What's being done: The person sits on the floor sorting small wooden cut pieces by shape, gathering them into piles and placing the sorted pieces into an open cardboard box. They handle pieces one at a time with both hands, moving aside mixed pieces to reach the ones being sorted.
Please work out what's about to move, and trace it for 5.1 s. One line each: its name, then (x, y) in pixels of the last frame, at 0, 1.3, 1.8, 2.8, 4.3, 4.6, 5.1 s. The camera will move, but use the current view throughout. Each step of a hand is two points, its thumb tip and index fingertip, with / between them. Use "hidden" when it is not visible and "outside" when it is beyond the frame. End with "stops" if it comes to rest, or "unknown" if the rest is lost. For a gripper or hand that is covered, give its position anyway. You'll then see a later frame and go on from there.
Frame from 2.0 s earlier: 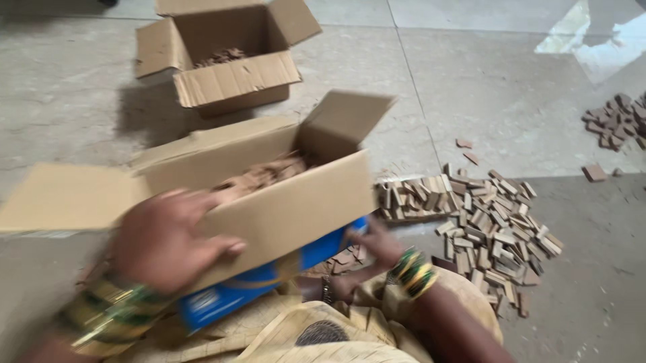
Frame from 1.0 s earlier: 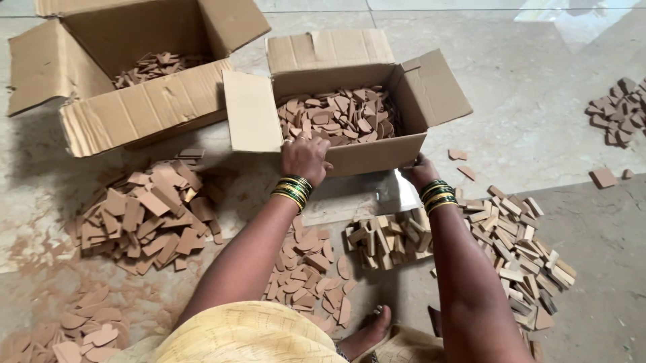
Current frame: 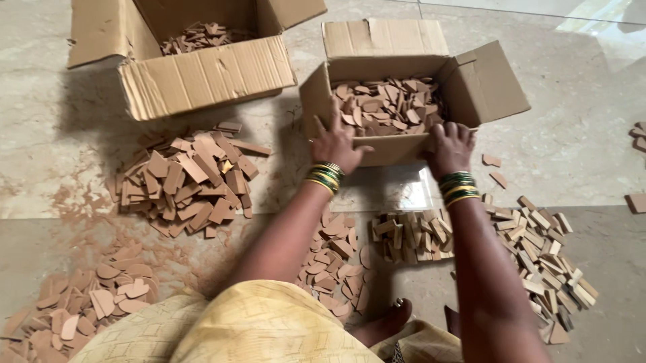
open blue cardboard box of wooden pieces: (390, 104) (368, 176) stops
handful of small brown wooden cut pieces: hidden hidden hidden hidden (357, 259) (349, 265) (348, 269)
left hand: (371, 151)/(352, 131) outside outside (315, 350)/(311, 339) (301, 272)/(295, 266) (299, 268)/(304, 268) (290, 257)/(301, 255)
right hand: (419, 157)/(432, 132) (315, 330)/(306, 315) (367, 247)/(366, 238) (326, 310)/(321, 299) (357, 261)/(354, 253) (341, 271)/(343, 261) (348, 264)/(348, 265)

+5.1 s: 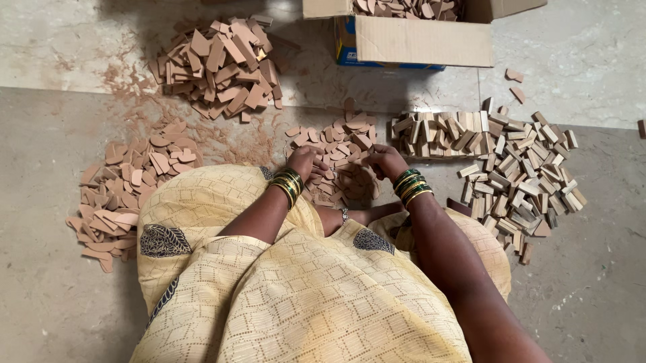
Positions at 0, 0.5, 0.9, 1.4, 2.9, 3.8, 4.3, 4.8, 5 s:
handful of small brown wooden cut pieces: (367, 161) (369, 167) (376, 165) (365, 163) (365, 162) (384, 162) (382, 162) (378, 171) (370, 169)
left hand: (316, 151)/(325, 151) (317, 169)/(334, 158) (322, 169)/(322, 163) (326, 159)/(319, 163) (324, 170)/(324, 170) (314, 147)/(317, 136) (301, 159)/(304, 158) (312, 178)/(313, 172) (308, 157)/(309, 147)
right hand: (368, 157)/(368, 158) (359, 171)/(372, 166) (368, 161)/(372, 159) (361, 162)/(368, 158) (365, 165)/(360, 160) (379, 163)/(379, 158) (367, 177)/(373, 176) (373, 164)/(372, 163) (364, 172)/(366, 169)

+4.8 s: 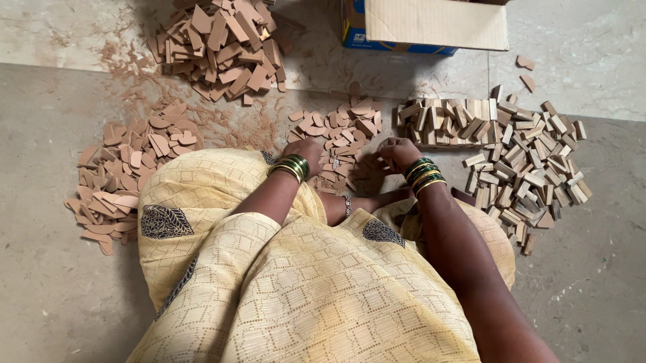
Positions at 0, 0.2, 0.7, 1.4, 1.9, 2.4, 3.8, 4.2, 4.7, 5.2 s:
handful of small brown wooden cut pieces: (383, 158) (374, 156) hidden hidden (369, 147) (367, 148) (359, 137) (366, 136) (370, 143) (368, 146)
left hand: (315, 164)/(316, 158) (311, 142)/(312, 132) (316, 158)/(320, 158) (317, 162)/(324, 157) (323, 132)/(325, 138) (307, 122)/(308, 127) (305, 131)/(311, 130) (310, 145)/(309, 141) (307, 129)/(301, 113) (313, 123)/(309, 123)
right hand: (377, 151)/(376, 149) (368, 159)/(370, 156) (363, 166)/(365, 159) (341, 171)/(346, 164) (363, 146)/(365, 136) (363, 152)/(361, 145) (347, 144)/(354, 142) (363, 128)/(365, 128) (365, 132)/(362, 131) (359, 135)/(356, 132)

